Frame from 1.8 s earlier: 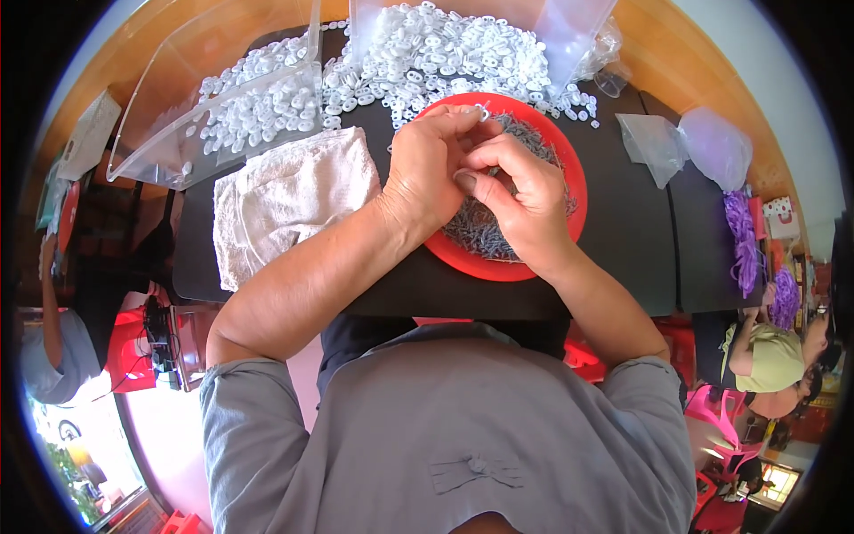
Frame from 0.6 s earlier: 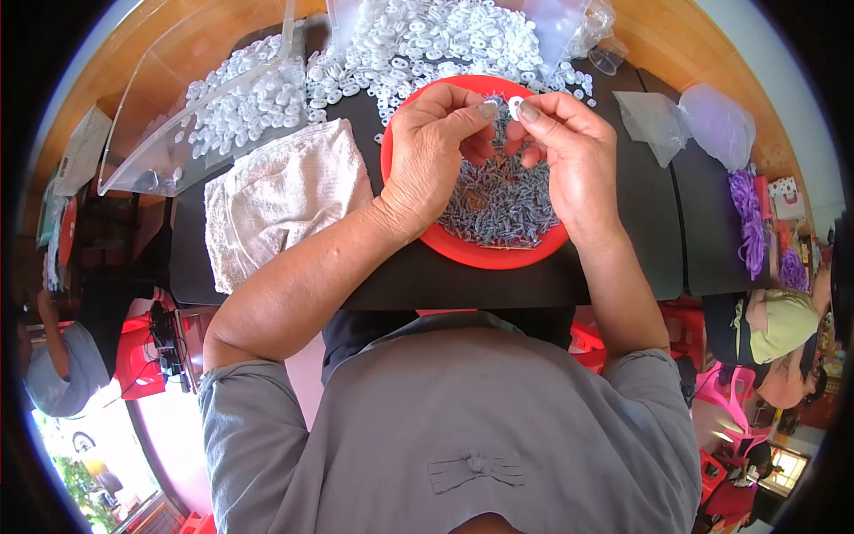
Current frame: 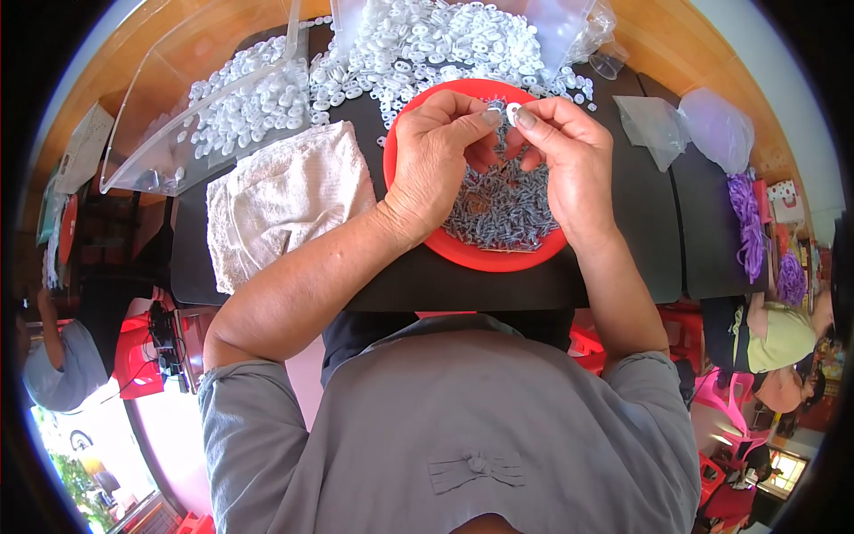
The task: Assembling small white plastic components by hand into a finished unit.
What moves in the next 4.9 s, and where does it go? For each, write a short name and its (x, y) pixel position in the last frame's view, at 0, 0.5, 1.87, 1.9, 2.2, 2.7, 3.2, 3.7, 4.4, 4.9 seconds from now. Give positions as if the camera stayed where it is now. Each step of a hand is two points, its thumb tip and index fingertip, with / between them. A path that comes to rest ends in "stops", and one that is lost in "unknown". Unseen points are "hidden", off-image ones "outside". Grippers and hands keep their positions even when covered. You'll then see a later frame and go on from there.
white oval plastic shell: (514, 113) (512, 114) (513, 121) (513, 121) (509, 115) (520, 116) (513, 137) (504, 143) (508, 130) (499, 134)
small white plastic insert: (495, 111) (502, 116) (501, 117) (501, 117) (500, 118) (512, 123) (513, 143) (504, 147) (507, 135) (499, 137)
left hand: (490, 113)/(492, 122) (495, 115)/(498, 123) (501, 122)/(498, 130) (501, 122)/(498, 130) (502, 120)/(499, 129) (515, 129)/(506, 126) (525, 157)/(520, 125) (521, 158)/(509, 138) (521, 151)/(510, 123) (517, 156)/(509, 130)
right hand: (524, 113)/(514, 116) (519, 113)/(510, 119) (520, 112)/(508, 121) (521, 111)/(509, 121) (518, 113)/(509, 121) (532, 111)/(523, 124) (525, 124)/(519, 146) (521, 130)/(510, 151) (525, 119)/(513, 138) (517, 124)/(504, 141)

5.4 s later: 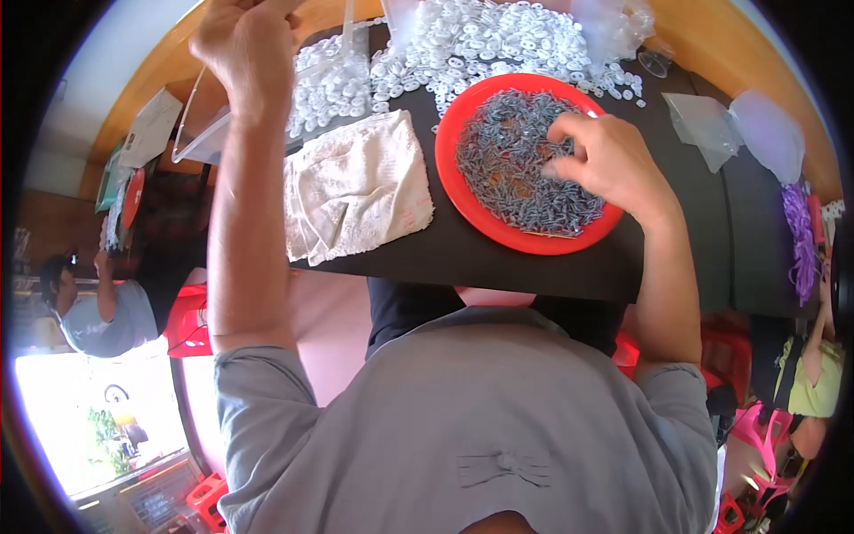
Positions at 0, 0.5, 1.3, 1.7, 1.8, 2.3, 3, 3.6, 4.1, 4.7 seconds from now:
small metal spring: hidden hidden hidden hidden hidden (535, 136) (537, 128) (552, 116) (549, 113) hidden
left hand: outside (425, 101)/(426, 89) (435, 130)/(426, 122) (427, 129)/(425, 121) (427, 130)/(425, 121) (428, 132)/(423, 124) (419, 113)/(421, 109) (531, 119)/(542, 120) (543, 129)/(543, 127) (537, 123)/(540, 128)
right hand: (557, 153)/(564, 138) (555, 149)/(555, 143) (538, 168)/(540, 165) (543, 153)/(543, 150) (544, 150)/(543, 147) (550, 140)/(539, 134) (550, 130)/(542, 124) (562, 116)/(550, 99) (559, 120)/(547, 103) (552, 121)/(542, 109)

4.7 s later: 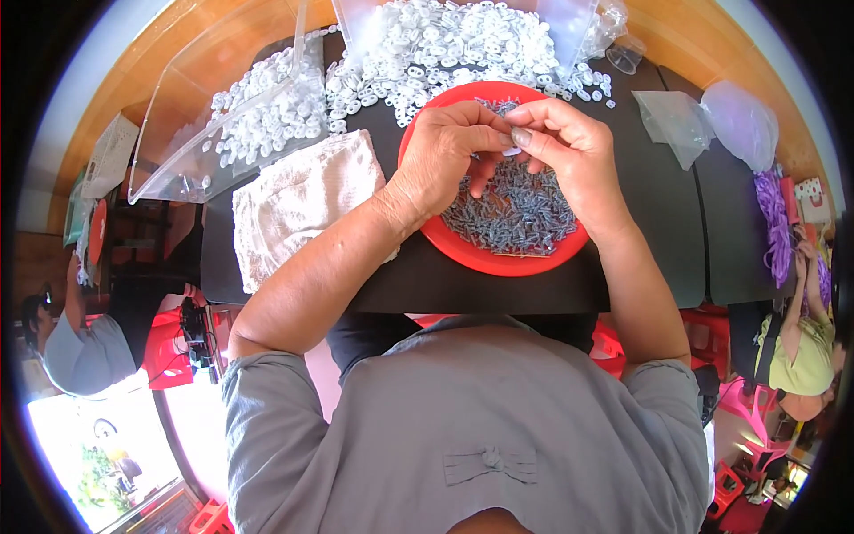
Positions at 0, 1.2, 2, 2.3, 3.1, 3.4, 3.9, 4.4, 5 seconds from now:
small white plastic insert: (511, 151) (515, 121) (519, 131) (528, 138) (517, 126) (526, 136) (520, 141) (517, 133) (510, 126)
left hand: (505, 135)/(508, 140) (515, 130)/(511, 134) (513, 142)/(511, 136) (525, 150)/(521, 139) (518, 129)/(512, 137) (513, 128)/(520, 143) (517, 130)/(519, 164) (512, 131)/(515, 139) (502, 123)/(507, 132)
right hand: (521, 132)/(510, 120) (530, 122)/(529, 113) (529, 122)/(523, 122) (536, 119)/(532, 118) (532, 122)/(530, 115) (536, 129)/(537, 119) (526, 131)/(529, 125) (525, 122)/(527, 116) (529, 120)/(528, 115)

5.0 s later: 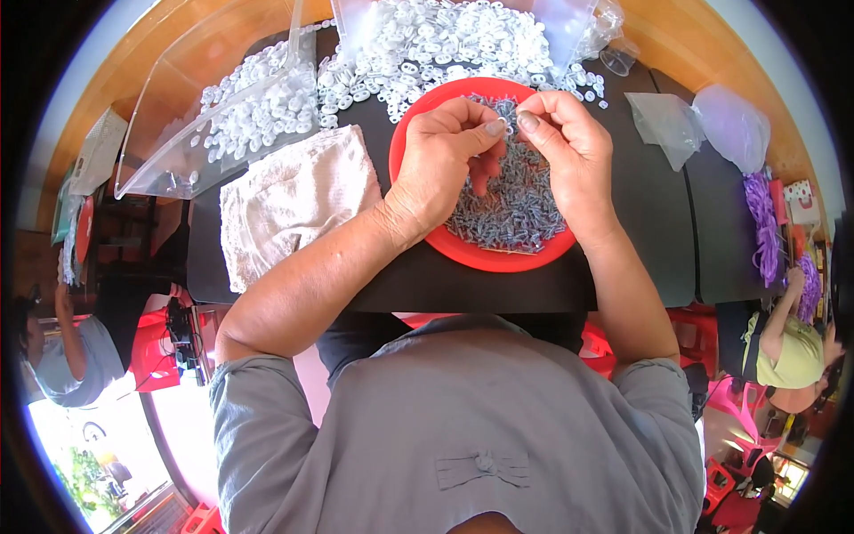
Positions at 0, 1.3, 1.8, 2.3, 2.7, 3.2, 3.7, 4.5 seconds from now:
right hand: (524, 118)/(523, 114) (518, 121)/(513, 119) (517, 121)/(518, 120) (506, 124)/(505, 126) (525, 110)/(524, 109) (511, 117)/(510, 125) (511, 125)/(514, 126) (512, 119)/(516, 120)

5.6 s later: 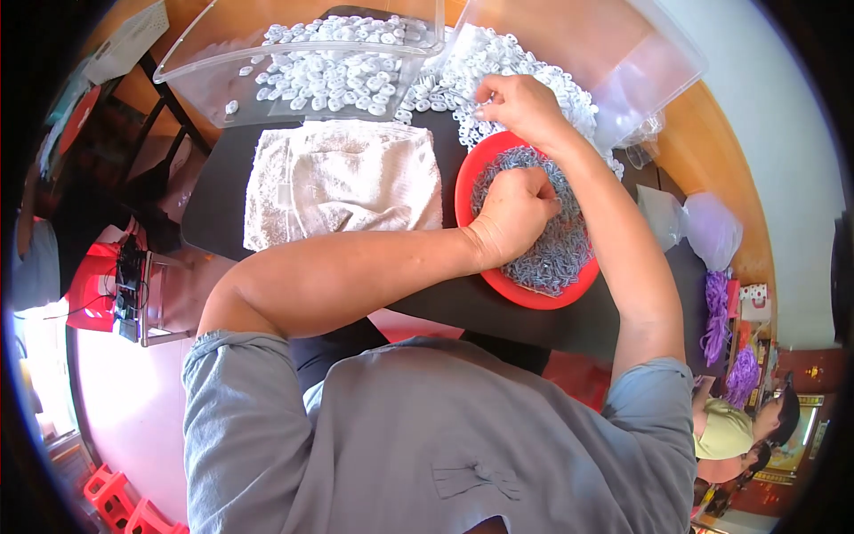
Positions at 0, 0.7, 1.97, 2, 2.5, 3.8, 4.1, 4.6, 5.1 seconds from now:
small white plastic insert: hidden (547, 163) (539, 141) (538, 142) (546, 149) (559, 165) (554, 163) (558, 172) (560, 171)
white oval plastic shell: (480, 108) (555, 166) hidden hidden hidden (567, 173) stops
left hand: (553, 206)/(546, 204) (550, 170)/(548, 177) (529, 135)/(531, 141) (528, 138)/(531, 144) (536, 147)/(540, 156) (556, 166)/(554, 176) (553, 164)/(552, 173) (557, 174)/(554, 184) (558, 172)/(553, 182)
right hand: (483, 113)/(485, 102) (562, 173)/(559, 168) (519, 203)/(518, 194) (518, 203)/(517, 192) (536, 193)/(533, 187) (579, 169)/(568, 167) (576, 170)/(564, 169) stops

